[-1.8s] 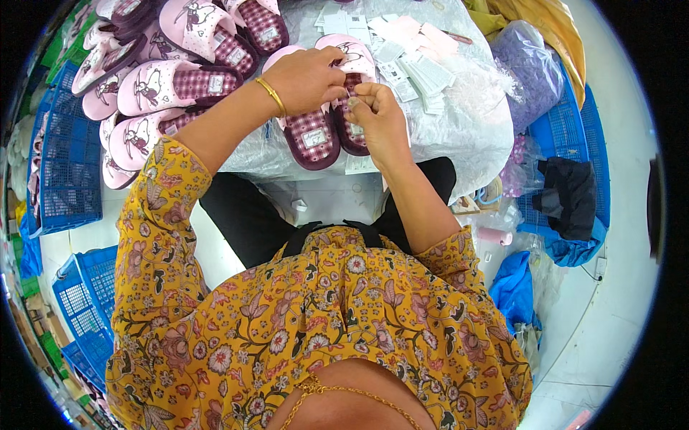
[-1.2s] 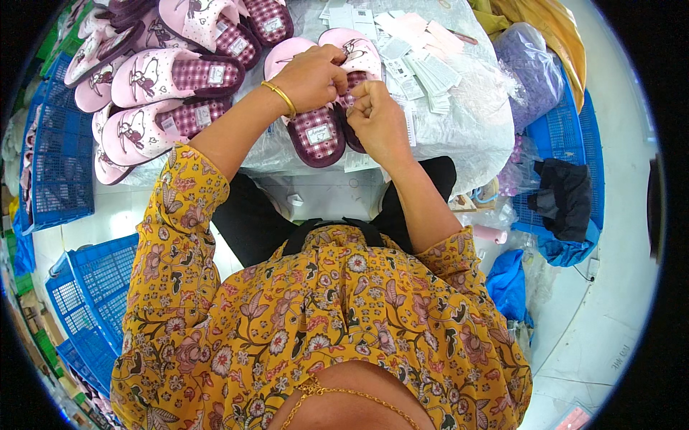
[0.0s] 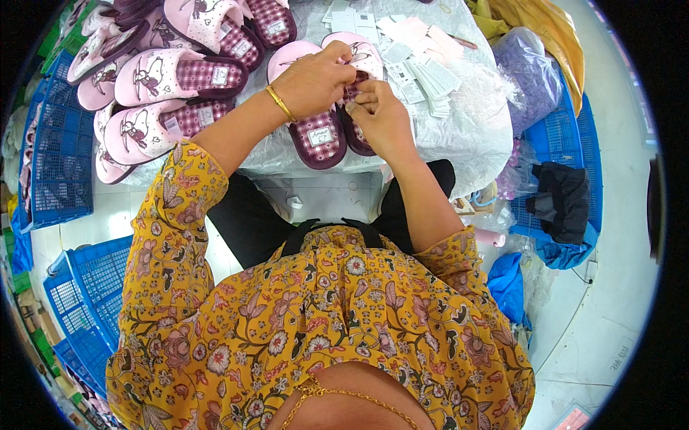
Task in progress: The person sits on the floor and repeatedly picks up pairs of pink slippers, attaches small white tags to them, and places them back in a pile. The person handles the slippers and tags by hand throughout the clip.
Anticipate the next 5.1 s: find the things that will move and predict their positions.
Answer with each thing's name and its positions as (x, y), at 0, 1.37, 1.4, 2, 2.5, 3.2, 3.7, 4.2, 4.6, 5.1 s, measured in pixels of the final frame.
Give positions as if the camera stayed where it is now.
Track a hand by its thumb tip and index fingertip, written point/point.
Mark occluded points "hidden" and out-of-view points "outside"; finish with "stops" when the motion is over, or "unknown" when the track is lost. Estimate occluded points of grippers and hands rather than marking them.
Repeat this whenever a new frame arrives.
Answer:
bunch of white and pink tags: (365, 164) (365, 164) (365, 164) (365, 164) (365, 164) (365, 164) (379, 146) (374, 141) (374, 139) (349, 143)
left hand: (341, 86)/(345, 83) (318, 104)/(331, 88) (318, 104)/(331, 88) (321, 101)/(328, 90) (320, 94)/(327, 89) (315, 79)/(315, 74) (314, 85)/(314, 79) (321, 84)/(323, 87) (326, 80)/(327, 85) (333, 100)/(339, 98)
right hand: (350, 105)/(361, 89) (341, 110)/(341, 93) (341, 110)/(341, 92) (335, 105)/(338, 93) (333, 108)/(340, 96) (386, 169)/(398, 149) (405, 134)/(403, 125) (369, 160)/(380, 127) (376, 157)/(370, 124) (367, 141)/(355, 131)

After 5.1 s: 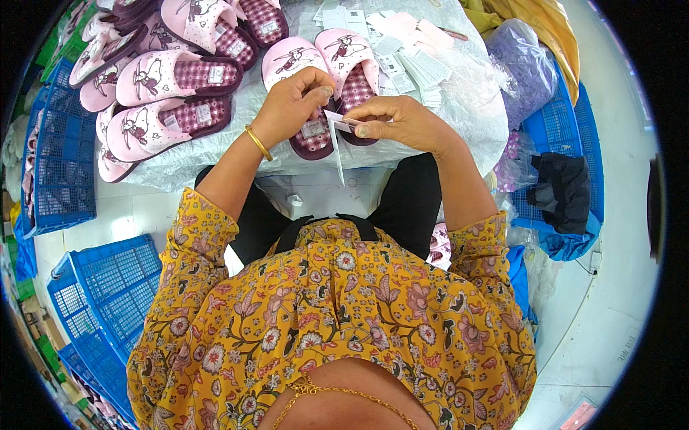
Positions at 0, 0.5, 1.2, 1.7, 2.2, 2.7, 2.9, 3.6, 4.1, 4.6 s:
bunch of white and pink tags: (342, 134) (349, 138) (348, 136) (340, 140) (348, 138) (343, 138) (343, 136) (321, 130) (316, 132) (315, 134)
left hand: (326, 94)/(331, 91) (328, 97)/(333, 93) (330, 105)/(337, 102) (332, 116)/(334, 116) (334, 110)/(338, 111) (333, 111)/(339, 111) (333, 110)/(339, 110) (323, 89)/(329, 87) (315, 95)/(319, 95) (314, 101)/(314, 101)
right hand: (359, 131)/(348, 122) (357, 148)/(344, 121) (357, 117)/(346, 100) (350, 118)/(349, 108) (359, 112)/(354, 103) (349, 112)/(354, 104) (352, 112)/(357, 106) (335, 125)/(337, 125) (333, 124)/(338, 112) (321, 116)/(329, 106)

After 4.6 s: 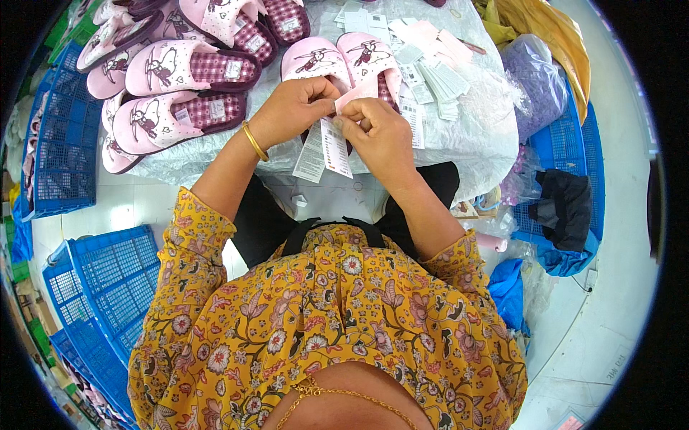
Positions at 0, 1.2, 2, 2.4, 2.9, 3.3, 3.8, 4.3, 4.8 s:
bunch of white and pink tags: (332, 140) (321, 140) (321, 143) (322, 144) (322, 147) (333, 136) (331, 142) (345, 161) (364, 158)
left hand: (333, 106)/(333, 106) (328, 107)/(334, 104) (329, 116)/(329, 111) (332, 116)/(333, 111) (328, 115)/(330, 111) (313, 105)/(312, 101) (310, 118)/(316, 125) (320, 165)/(315, 156) (328, 170)/(322, 180)
right hand: (339, 122)/(348, 112) (346, 117)/(352, 109) (350, 116)/(353, 110) (349, 119)/(353, 111) (343, 117)/(349, 114) (360, 117)/(368, 107) (379, 107)/(386, 91) (384, 173)/(382, 168) (392, 146)/(387, 125)

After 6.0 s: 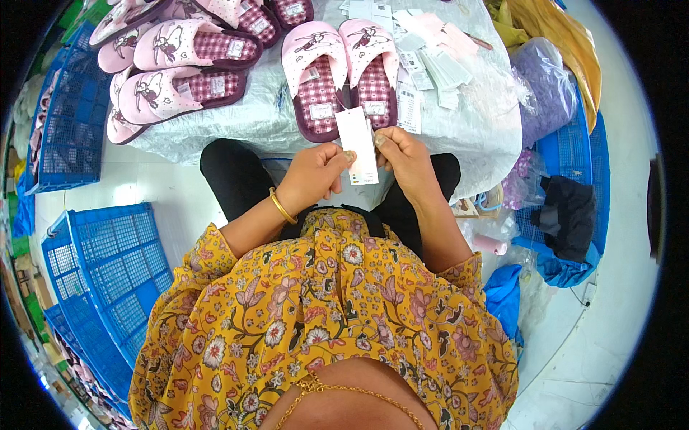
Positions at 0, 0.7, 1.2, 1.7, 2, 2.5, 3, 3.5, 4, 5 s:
pair of pink slippers: (341, 80) (341, 80) (341, 80) (339, 78) (350, 102) hidden hidden hidden hidden hidden
pair of pink slippers: hidden hidden hidden outside outside outside outside outside (324, 77) (334, 65)
bunch of white and pink tags: (357, 146) (342, 141) (342, 134) (347, 151) (378, 192) hidden hidden hidden hidden hidden
left hand: (353, 155)/(347, 171) (330, 150)/(334, 166) (325, 147)/(329, 160) (314, 160)/(311, 169) (287, 131)/(291, 132) (290, 109)/(292, 109) (287, 117)/(289, 119) (309, 93)/(296, 60) (277, 88)/(272, 66) (267, 102)/(260, 82)
right hand: (376, 139)/(372, 143) (363, 141)/(365, 139) (371, 141)/(373, 137) (338, 81)/(360, 47) (366, 90)/(369, 69) unknown

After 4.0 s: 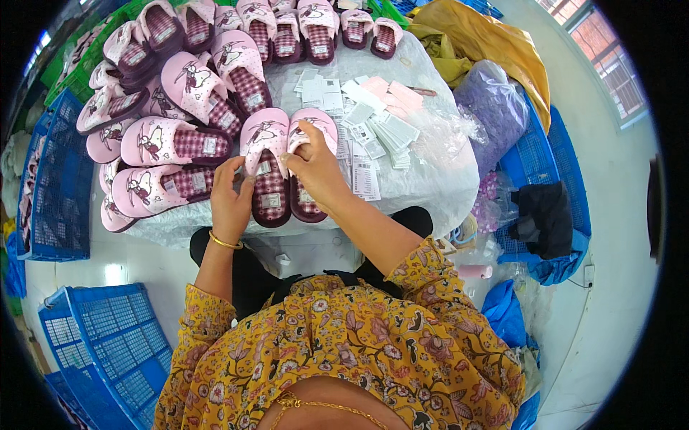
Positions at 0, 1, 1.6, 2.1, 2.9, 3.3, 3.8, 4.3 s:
pink paper tag: hidden (355, 88) (321, 178) (370, 192) (392, 125) (391, 123) (418, 118) (427, 140)
left hand: (249, 179)/(242, 158) (243, 191)/(234, 174) (304, 154)/(334, 181) (369, 184)/(370, 183) (396, 116)/(395, 117) (397, 117)/(394, 116) (423, 112)/(423, 112) (431, 134)/(430, 133)
right hand: (287, 157)/(299, 129) (351, 94)/(357, 82) (349, 183)/(352, 176) (405, 193)/(410, 185) (413, 165)/(416, 156) (410, 156)/(413, 152) (414, 157)/(415, 153) (400, 213)/(400, 208)

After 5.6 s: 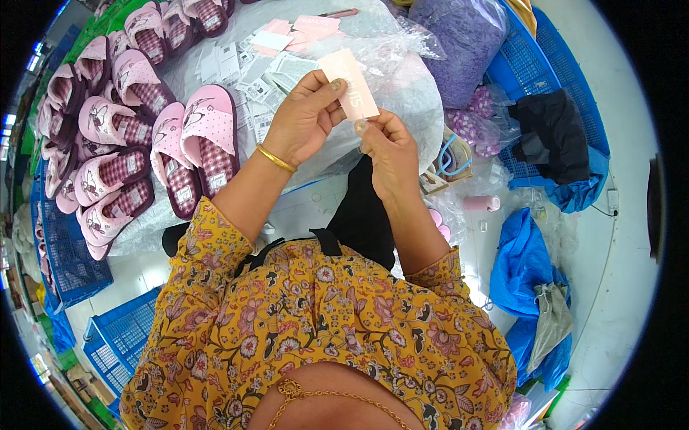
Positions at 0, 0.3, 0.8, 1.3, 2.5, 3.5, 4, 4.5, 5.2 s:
pink paper tag: (349, 86) (346, 89) (309, 189) hidden hidden hidden hidden (312, 206) (306, 216)
white barcode tag: (271, 141) (271, 141) (271, 141) (271, 141) (271, 141) (283, 183) (285, 201) stops
left hand: (336, 83)/(335, 81) (332, 86)/(340, 84) (320, 168)/(324, 169) (306, 182)/(299, 178) (263, 179)/(261, 176) (280, 195)/(284, 181) (280, 196)/(283, 183) (278, 191)/(281, 190) (281, 197)/(278, 199)
right hand: (359, 124)/(362, 112) (360, 124)/(362, 114) (336, 175)/(339, 166) (323, 189)/(327, 178) (313, 166)/(314, 165) (297, 182)/(298, 173) (301, 185)/(301, 177) (304, 174)/(306, 169) (300, 174)/(303, 170)

